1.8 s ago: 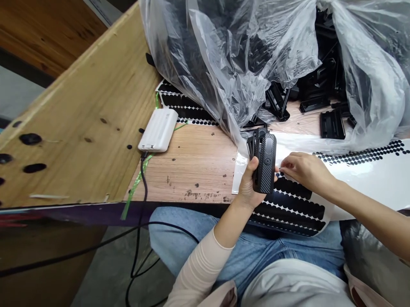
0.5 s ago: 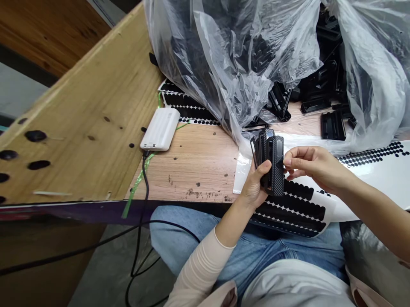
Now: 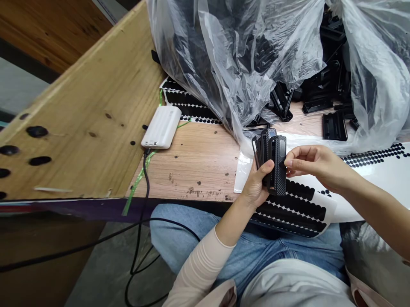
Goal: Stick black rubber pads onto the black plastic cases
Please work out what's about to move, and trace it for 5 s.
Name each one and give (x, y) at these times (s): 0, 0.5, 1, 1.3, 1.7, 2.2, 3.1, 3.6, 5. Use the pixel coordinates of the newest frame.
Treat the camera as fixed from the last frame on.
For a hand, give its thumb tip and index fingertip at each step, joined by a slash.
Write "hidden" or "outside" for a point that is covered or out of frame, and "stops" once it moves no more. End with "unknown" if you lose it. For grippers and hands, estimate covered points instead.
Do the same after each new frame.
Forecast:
stack of black plastic cases: (272, 163) (272, 163) (275, 161) (279, 164) (278, 167) (277, 167) (275, 167) (339, 190) hidden
sheet of oblong black pads: (291, 209) (291, 209) (291, 209) (291, 209) (291, 209) (291, 209) (291, 209) (291, 209) (362, 282)
sheet of round black pads: hidden hidden (328, 195) (328, 195) (328, 195) (328, 195) (328, 195) hidden (358, 250)
right hand: (282, 169)/(286, 167) (280, 168)/(287, 160) (316, 193)/(314, 196) (326, 186)/(327, 188) (294, 146)/(297, 152) (293, 147)/(295, 151) (285, 153)/(294, 116) (353, 173)/(328, 147) (380, 289)/(360, 277)

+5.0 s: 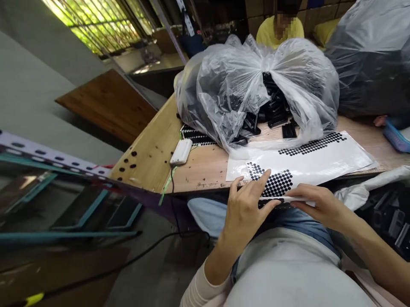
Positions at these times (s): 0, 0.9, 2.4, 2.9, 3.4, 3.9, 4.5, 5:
sheet of oblong black pads: (282, 201) (301, 252) (268, 174) (261, 172) stops
sheet of round black pads: (272, 181) (272, 175) (253, 155) stops
black plastic case: (286, 131) (286, 131) (286, 131) (275, 123) (247, 158) (244, 157) (250, 157) (250, 157)
left hand: (279, 202)/(274, 178) (278, 243)/(281, 248) (253, 162)/(248, 157) (267, 164)/(272, 164) (245, 155)/(255, 154) (239, 154)/(251, 160) (244, 154)/(256, 160) (245, 153)/(257, 160)
right hand: (292, 203)/(284, 201) (295, 189)/(280, 174) (281, 147)/(281, 149) (275, 129)/(279, 136) (255, 155)/(260, 164) (255, 154)/(257, 157) (247, 151)/(253, 156) (245, 151)/(252, 156)

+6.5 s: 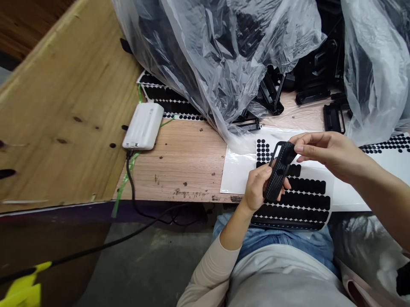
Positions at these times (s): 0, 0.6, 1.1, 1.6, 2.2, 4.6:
black plastic case: (279, 171) (280, 172) (279, 171) (278, 173) (278, 173) (292, 154)
left hand: (271, 165)/(281, 180) (274, 165)/(288, 187) (273, 165)/(285, 187) stops

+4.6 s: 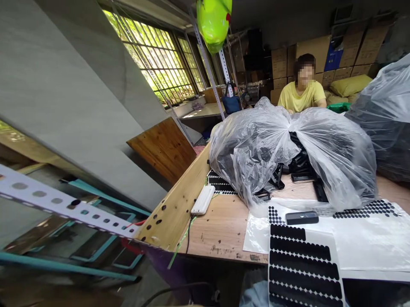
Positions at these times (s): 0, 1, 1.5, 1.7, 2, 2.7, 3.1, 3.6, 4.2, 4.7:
black plastic case: hidden hidden hidden hidden hidden hidden hidden (278, 176) (302, 233) (288, 222)

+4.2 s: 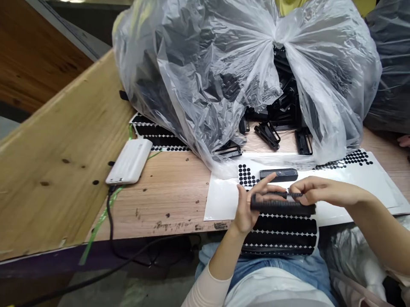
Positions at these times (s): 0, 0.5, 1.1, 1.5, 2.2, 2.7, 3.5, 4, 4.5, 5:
black plastic case: (279, 175) (280, 173) (292, 180) stops
black plastic case: (283, 205) (263, 190) (241, 184) (249, 182) (258, 185) (259, 185) (260, 185) (261, 185) (261, 185) (268, 192)
left hand: (242, 181)/(279, 180) (261, 187)/(268, 188) (234, 177)/(246, 187) (242, 177)/(257, 183) (255, 183)/(266, 185) (256, 182)/(266, 185) (257, 184)/(267, 178) (258, 184)/(268, 180) (258, 183)/(268, 187) (262, 186)/(274, 184)
right hand: (297, 204)/(306, 202) (273, 173)/(273, 169) (262, 178)/(263, 181) (261, 180)/(265, 182) (256, 189)/(266, 187) (255, 189)/(265, 187) (257, 189)/(266, 190) (261, 188)/(269, 188) (287, 196)/(287, 200) (271, 173)/(278, 177)

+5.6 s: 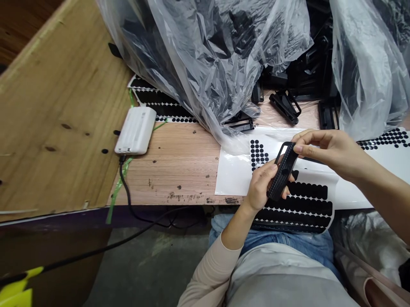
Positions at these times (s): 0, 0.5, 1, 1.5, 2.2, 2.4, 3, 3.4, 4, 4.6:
black plastic case: (282, 171) (282, 171) (282, 171) (283, 171) (278, 169) (273, 167) (278, 168) (278, 174) (256, 161) (261, 161)
black plastic case: (284, 109) (284, 109) (284, 109) (284, 109) (284, 107) (292, 103) (289, 192) (292, 187) (265, 164) (270, 166)
left hand: (277, 164)/(288, 169) (277, 165)/(289, 168) (278, 166)/(290, 161) (278, 165)/(289, 157) (273, 163)/(282, 160) (276, 163)/(279, 166) (281, 176)/(284, 160) (296, 199)/(291, 168) (261, 158)/(267, 156) (267, 159)/(269, 154)
right hand: (292, 150)/(295, 153) (291, 150)/(295, 154) (295, 152)/(295, 154) (298, 153)/(294, 151) (287, 117)/(286, 109) (295, 111)/(298, 109) (293, 176)/(289, 171) (264, 147)/(262, 150) (275, 146)/(281, 150) (268, 168)/(277, 168)

